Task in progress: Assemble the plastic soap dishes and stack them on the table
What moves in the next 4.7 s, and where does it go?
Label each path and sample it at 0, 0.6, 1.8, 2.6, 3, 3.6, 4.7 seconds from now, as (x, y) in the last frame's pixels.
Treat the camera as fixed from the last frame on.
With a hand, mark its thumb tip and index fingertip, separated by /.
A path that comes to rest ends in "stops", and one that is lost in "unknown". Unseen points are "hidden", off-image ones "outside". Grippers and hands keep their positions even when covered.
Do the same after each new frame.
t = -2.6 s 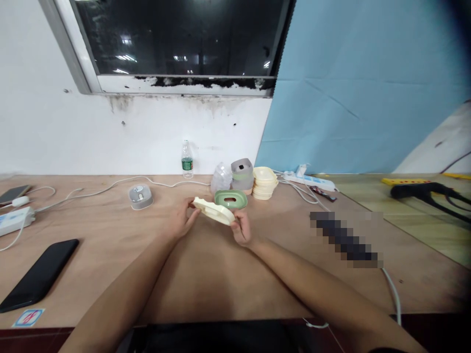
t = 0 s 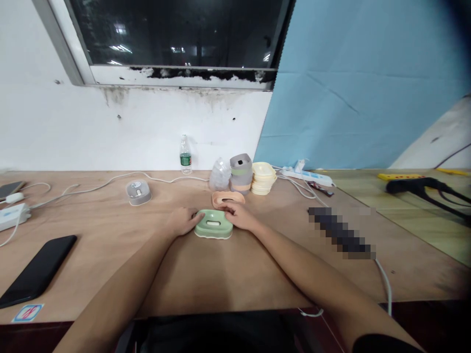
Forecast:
green soap dish tray: (213, 224) (214, 224) (214, 227) (214, 225) (212, 218) (137, 180) (139, 183)
clear soap dish lid: (220, 169) (221, 169) (213, 210) (213, 217) (212, 213) (136, 177) (137, 177)
left hand: (203, 214)/(200, 220) (204, 214)/(202, 216) (199, 204)/(199, 202) (203, 210)/(204, 210) (207, 235)/(207, 204) (152, 188)/(124, 177) (153, 188)/(125, 179)
right hand: (227, 212)/(216, 209) (228, 176)/(226, 167) (227, 204)/(225, 198) (223, 210)/(220, 211) (227, 203)/(224, 205) (223, 209)/(222, 203) (222, 213)/(222, 208)

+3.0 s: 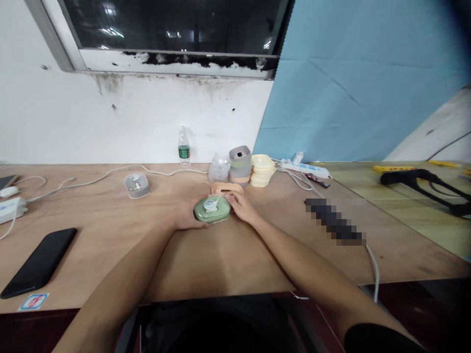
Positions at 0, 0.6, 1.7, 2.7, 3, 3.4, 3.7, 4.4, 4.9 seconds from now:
green soap dish tray: (212, 210) (136, 173) (137, 176) (149, 179) stops
clear soap dish lid: (211, 205) (134, 170) (136, 170) (147, 174) stops
cream soap dish base: (263, 161) (263, 161) (263, 161) (263, 161) (263, 161) (262, 163) (262, 161) (268, 156) (202, 194)
left hand: (207, 226)/(207, 196) (151, 181)/(122, 170) (152, 181)/(123, 172) (158, 185)/(133, 173) (157, 184)/(127, 174) (188, 197)/(184, 182) (202, 208)/(202, 196) (196, 207)/(195, 200) (194, 202)/(186, 179)
right hand: (226, 195)/(223, 197) (223, 201)/(222, 195) (222, 205)/(221, 200) (230, 196)/(228, 192) (260, 180)/(261, 176) (266, 172)/(272, 164) (264, 172)/(265, 169) (270, 172)/(271, 169) (225, 198)/(224, 196)

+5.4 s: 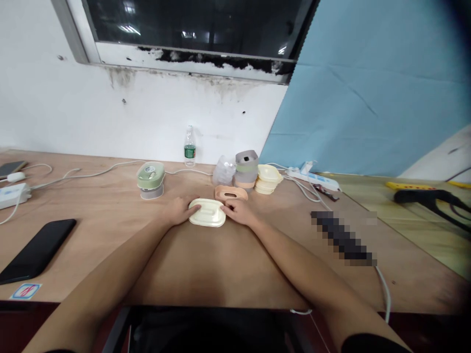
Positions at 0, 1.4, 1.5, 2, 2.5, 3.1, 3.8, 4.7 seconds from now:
cream soap dish base: (207, 213) (205, 227) (205, 227) (205, 227) hidden hidden hidden hidden
peach soap dish tray: (231, 194) (205, 205) (206, 209) (206, 217) (208, 215) stops
clear soap dish lid: (224, 167) (224, 167) (224, 167) (224, 167) (225, 166) (225, 165) (208, 201) (207, 206)
left hand: (199, 207)/(201, 199) (191, 196)/(189, 185) (193, 201)/(194, 188) (192, 210)/(199, 204) (195, 205)/(200, 199) (193, 202)/(194, 195) (195, 198)/(194, 185) (198, 206)/(201, 195)
right hand: (221, 207)/(229, 213) (223, 207)/(220, 197) (223, 207)/(219, 199) (217, 206)/(215, 205) (228, 175)/(233, 165) (229, 178)/(236, 178) (224, 194)/(227, 206) (219, 196)/(224, 208)

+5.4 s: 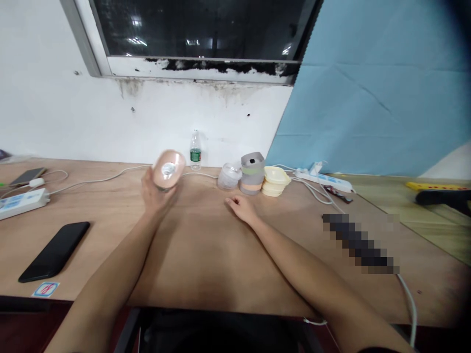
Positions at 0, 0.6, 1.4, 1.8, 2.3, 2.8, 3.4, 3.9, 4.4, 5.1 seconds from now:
peach soap dish tray: (169, 170) (155, 174) stops
clear soap dish lid: (168, 169) (154, 168) stops
cream soap dish base: (276, 176) (276, 176) (276, 176) (276, 176) (277, 176) (281, 170) (217, 189) (217, 210) (220, 215) (215, 222)
gray soap dish tray: (252, 160) (252, 160) (252, 160) (252, 160) (252, 160) (252, 160) (252, 160) (252, 160) (252, 160) (205, 198)
left hand: (177, 187)/(150, 168) (166, 180)/(138, 173) (165, 185)/(132, 176) (166, 185)/(132, 176) (170, 185)/(141, 171) (199, 204)/(200, 195) (197, 202)/(190, 180) (204, 208)/(197, 213) (205, 210)/(199, 209) (194, 200)/(191, 182)
right hand: (227, 199)/(232, 207) (226, 201)/(231, 207) (226, 202)/(230, 208) (226, 201)/(230, 208) (263, 185)/(265, 182) (272, 184)/(277, 183) (229, 208)/(230, 203) (237, 193)/(238, 187) (257, 169)/(256, 165) (221, 209)/(222, 196)

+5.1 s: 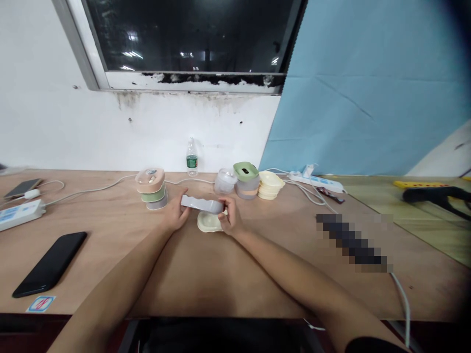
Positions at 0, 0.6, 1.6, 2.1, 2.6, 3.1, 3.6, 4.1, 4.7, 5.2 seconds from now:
gray soap dish tray: (202, 204) (214, 217) (215, 217) (213, 216) (213, 219) (213, 219) (214, 220) (212, 217) (187, 200) (180, 197)
clear soap dish lid: (225, 178) (225, 178) (225, 178) (224, 179) (214, 203) (213, 210) (213, 213) (212, 211) (187, 194) (180, 191)
left hand: (192, 206)/(188, 189) (202, 211)/(201, 215) (203, 211)/(201, 211) (201, 211)/(200, 209) (198, 208)/(196, 191) (200, 209)/(200, 201) (202, 213)/(202, 207) (206, 220)/(208, 205) (188, 203)/(185, 196) (184, 204)/(186, 195)
right hand: (217, 214)/(218, 201) (228, 209)/(223, 204) (228, 201)/(230, 190) (228, 192)/(231, 187) (227, 209)/(227, 200) (222, 206)/(233, 217) (222, 208)/(234, 218) (223, 205)/(224, 205) (265, 188)/(266, 186) (265, 190)/(270, 186)

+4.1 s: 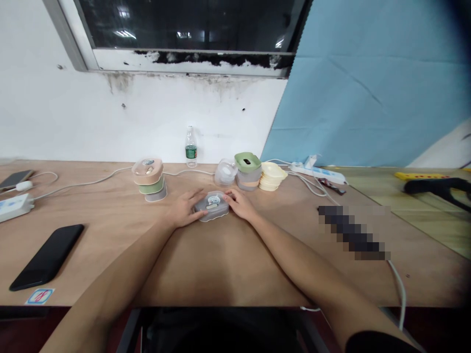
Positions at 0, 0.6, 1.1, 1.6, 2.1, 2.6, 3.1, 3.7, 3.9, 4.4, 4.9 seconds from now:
assembled gray soap dish: (155, 196) (155, 196) (155, 196) (155, 196) (140, 197) stops
green soap dish tray: (152, 187) (152, 187) (152, 187) (152, 187) (141, 186) stops
peach soap dish tray: (147, 174) (147, 174) (147, 174) (147, 174) (135, 172) stops
clear soap dish lid: (147, 166) (147, 166) (147, 166) (147, 166) (134, 166) stops
gray soap dish tray: (212, 208) (187, 191) (179, 188) (176, 187) (168, 184) (165, 189) stops
clear soap dish lid: (213, 202) (186, 185) (179, 182) (175, 181) (167, 179) (165, 183) stops
cream soap dish base: (274, 171) (274, 170) (273, 171) (282, 161) (223, 180) (213, 196) (214, 214) stops
green soap dish tray: (247, 161) (247, 161) (247, 161) (247, 161) (247, 161) (247, 161) (247, 161) (247, 162) (247, 159) (231, 167) (211, 191)
left hand: (207, 212)/(208, 197) (188, 194)/(184, 187) (184, 195)/(185, 186) (180, 194)/(181, 186) (171, 193)/(169, 183) (196, 199)/(198, 191) (205, 209)/(204, 200) (204, 209)/(205, 204) (204, 209)/(205, 204) (203, 208)/(199, 188) (197, 198)/(194, 184)
right hand: (224, 196)/(224, 196) (267, 179)/(268, 177) (266, 181)/(271, 176) (268, 179)/(276, 177) (230, 197)/(237, 194) (225, 201)/(227, 194) (227, 193)/(229, 186) (250, 175)/(255, 166) (249, 176)/(251, 171) (241, 187)/(240, 185) (220, 211)/(227, 198)

